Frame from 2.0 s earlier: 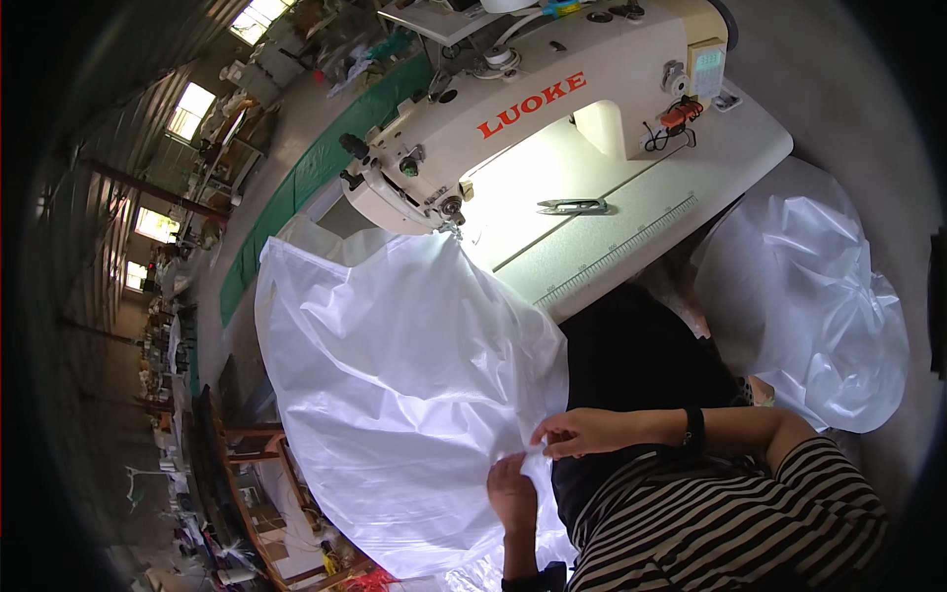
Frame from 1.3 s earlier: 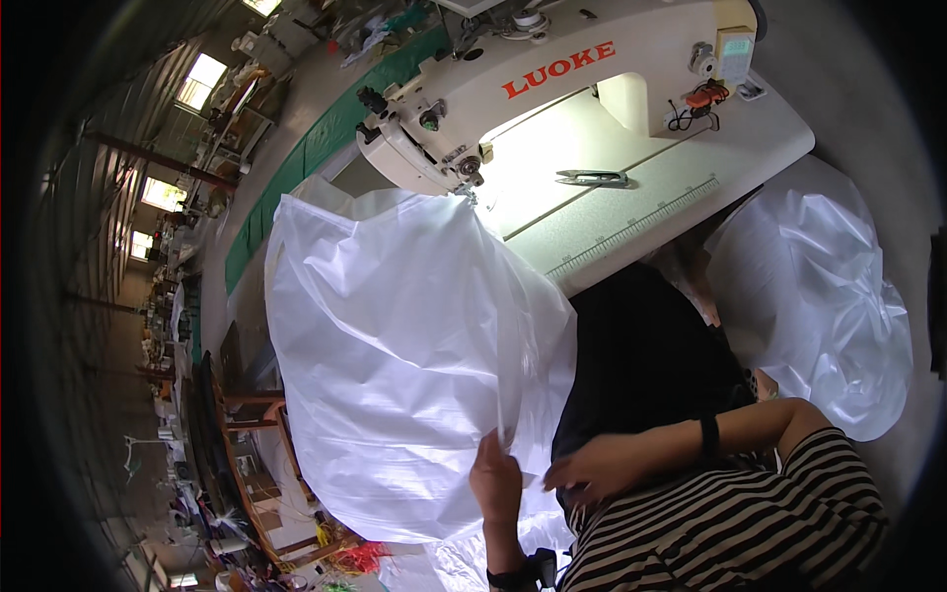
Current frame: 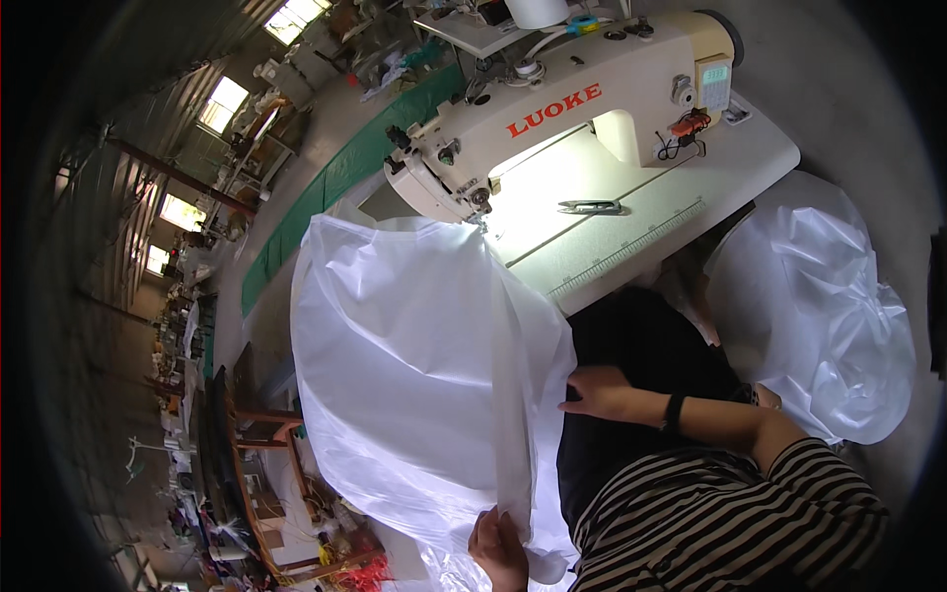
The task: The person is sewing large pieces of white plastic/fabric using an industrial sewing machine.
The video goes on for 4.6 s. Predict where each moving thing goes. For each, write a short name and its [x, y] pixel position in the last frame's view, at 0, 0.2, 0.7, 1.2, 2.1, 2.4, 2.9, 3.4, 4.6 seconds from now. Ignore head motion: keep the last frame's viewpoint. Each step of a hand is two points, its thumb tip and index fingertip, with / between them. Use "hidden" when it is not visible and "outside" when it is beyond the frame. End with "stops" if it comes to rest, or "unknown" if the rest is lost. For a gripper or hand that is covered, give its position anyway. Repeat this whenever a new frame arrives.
large white plastic sheet: [426, 377] [419, 382] [428, 394] [420, 380] [398, 343] [403, 345] [418, 346] [422, 348] [427, 348]
left hand: [501, 515]/[504, 511] [488, 516]/[488, 509] [557, 513]/[559, 507] [586, 491]/[589, 489] [529, 347]/[534, 345] [515, 332]/[509, 313] [475, 419]/[463, 394] [531, 439]/[519, 418] [508, 465]/[500, 459]
right hand: [564, 408]/[576, 393] [557, 467]/[557, 463] [589, 556]/[592, 541] [540, 375]/[523, 378] [526, 303]/[519, 280] [507, 276]/[510, 263] [559, 457]/[558, 451] [568, 424]/[567, 410] [592, 426]/[599, 419]

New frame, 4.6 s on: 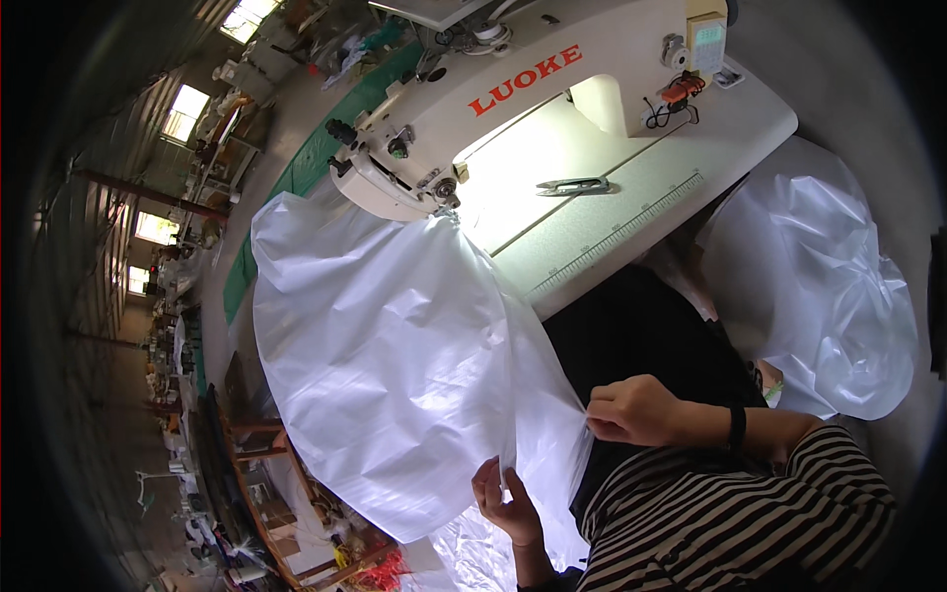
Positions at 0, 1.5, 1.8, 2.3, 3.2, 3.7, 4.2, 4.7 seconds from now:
large white plastic sheet: [407, 358] [403, 369] [399, 364] [398, 359] [378, 348] [392, 355] stops
left hand: [508, 470]/[498, 465] [512, 484]/[505, 485] [557, 478]/[549, 476] [582, 466]/[585, 465] [537, 397]/[539, 398] [561, 418]/[549, 403] [509, 407]/[501, 403] [485, 427]/[482, 425]
right hand: [592, 427]/[599, 419] [592, 507]/[588, 498] [577, 522]/[586, 509] [536, 415]/[522, 414] [500, 287]/[485, 254] [552, 341]/[542, 304] [549, 366]/[530, 329] [537, 349]/[521, 316]

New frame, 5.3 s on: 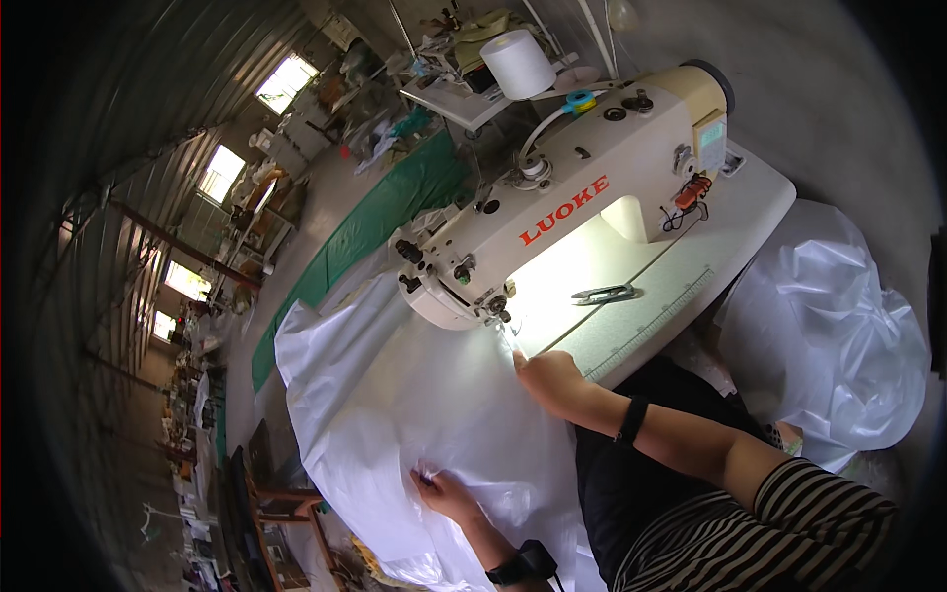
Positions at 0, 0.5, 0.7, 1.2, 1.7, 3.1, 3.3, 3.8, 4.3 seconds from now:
large white plastic sheet: [429, 437] [421, 431] [419, 432] [429, 440] [430, 440] [399, 444] [384, 431] [388, 426] [420, 439]
left hand: [423, 469]/[412, 466] [429, 444]/[422, 445] [433, 442]/[423, 438] [459, 469]/[438, 465] [580, 484]/[578, 481] [414, 491]/[408, 489] [367, 489]/[363, 489] [367, 504]/[362, 506] [552, 562]/[543, 529]
right hand: [542, 379]/[518, 350] [541, 365]/[520, 341] [539, 364]/[518, 340] [542, 372]/[527, 348] [563, 422]/[553, 387] [543, 472]/[544, 479] [496, 468]/[498, 471] [479, 460]/[479, 454] [540, 493]/[544, 494]

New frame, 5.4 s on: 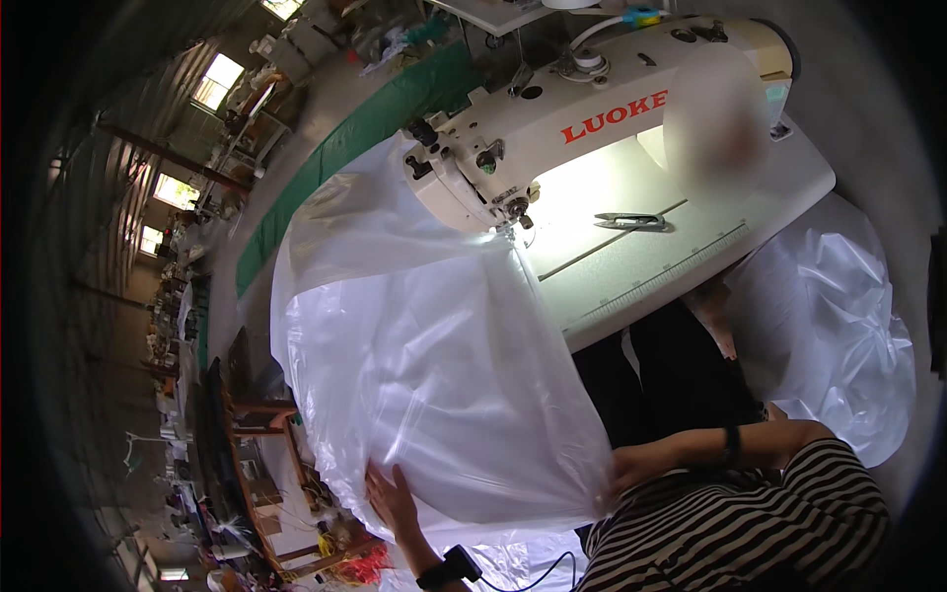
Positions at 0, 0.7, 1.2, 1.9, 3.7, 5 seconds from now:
large white plastic sheet: [422, 363] [436, 358] [428, 359] [404, 339] [414, 347] [437, 378]
left hand: [399, 468]/[367, 457] [485, 439]/[464, 409] [625, 483]/[628, 445] [297, 323]/[268, 306] [507, 561]/[517, 543] [535, 302]/[536, 282]
right hand: [605, 494]/[602, 495] [621, 454]/[616, 456] [602, 410]/[595, 391] [599, 399]/[604, 399] [586, 403]/[592, 402] [637, 420]/[646, 425]

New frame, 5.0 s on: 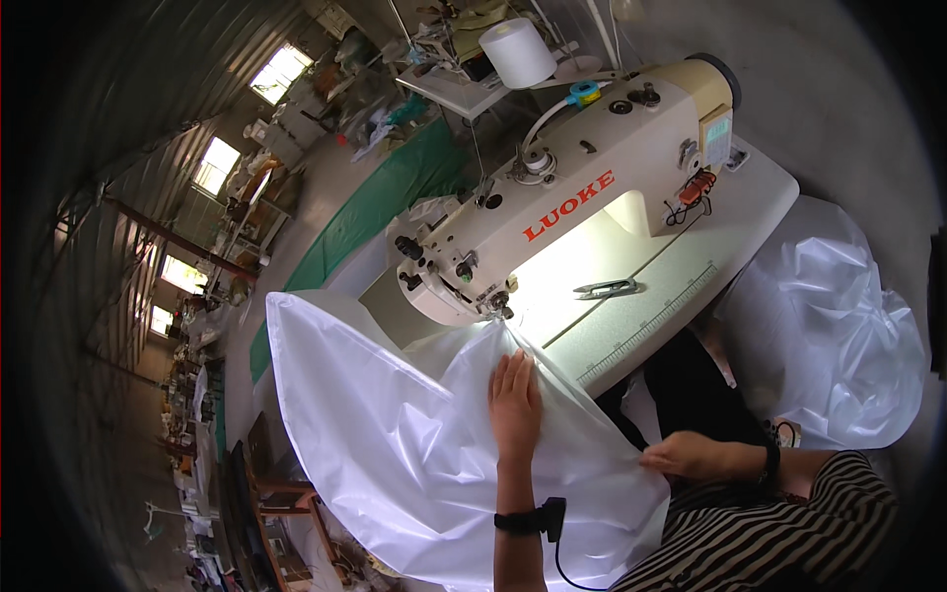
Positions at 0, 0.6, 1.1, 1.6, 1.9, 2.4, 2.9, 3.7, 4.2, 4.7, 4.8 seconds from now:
left hand: [531, 375]/[529, 357] [532, 380]/[531, 363] [528, 369]/[526, 336] [516, 358]/[514, 334] [516, 355]/[519, 335] [516, 361]/[516, 338] [518, 364]/[517, 344] [509, 357]/[511, 340] [484, 353]/[481, 333] [415, 421]/[401, 404] [416, 403]/[405, 386]
right hand: [640, 464]/[651, 467] [527, 329]/[529, 322] [543, 342]/[555, 332] [568, 373]/[563, 370] [555, 357]/[561, 352] [544, 356]/[541, 348] [524, 337]/[526, 332] [545, 371]/[526, 345] [536, 366]/[520, 345] [542, 380]/[517, 352] [539, 379]/[521, 351]

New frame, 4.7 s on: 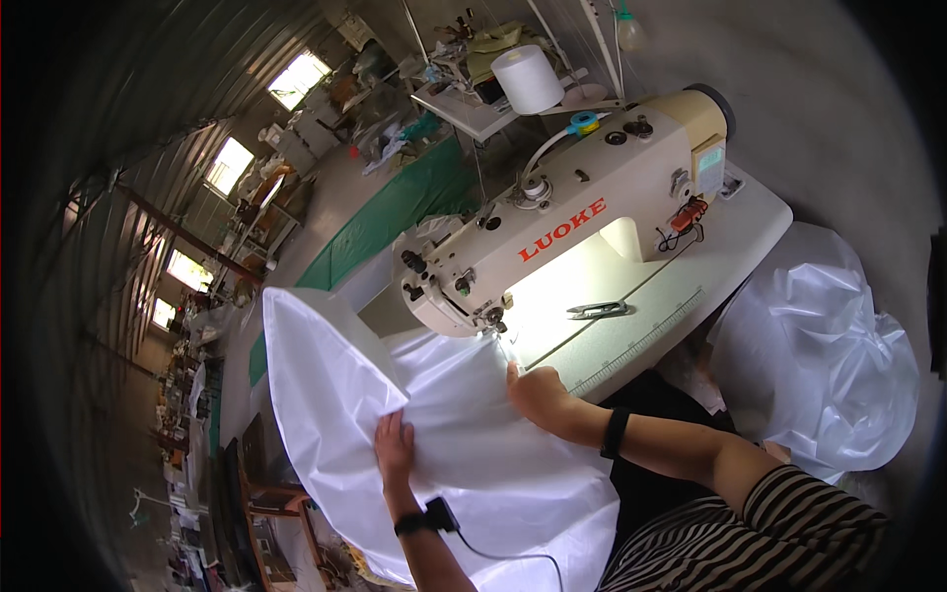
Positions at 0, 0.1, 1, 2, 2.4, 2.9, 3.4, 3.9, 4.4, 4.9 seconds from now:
large white plastic sheet: [429, 451] [431, 447] [454, 456] [454, 470] [453, 473] [446, 482] [447, 485] [456, 492] [441, 479] [429, 458]
left hand: [410, 429]/[398, 411] [412, 411]/[403, 394] [545, 561]/[548, 553] [579, 581]/[579, 570] [502, 587]/[503, 580] [545, 589]/[544, 582] [529, 591]/[528, 585] [584, 586]/[590, 577] [595, 565]/[594, 563] [613, 553]/[607, 550]
right hand: [534, 395]/[511, 368] [531, 394]/[515, 366] [644, 452]/[641, 436] outside [628, 489]/[618, 472] [608, 587]/[610, 578] [595, 503]/[598, 484] outside [558, 503]/[544, 495] [550, 411]/[534, 379]

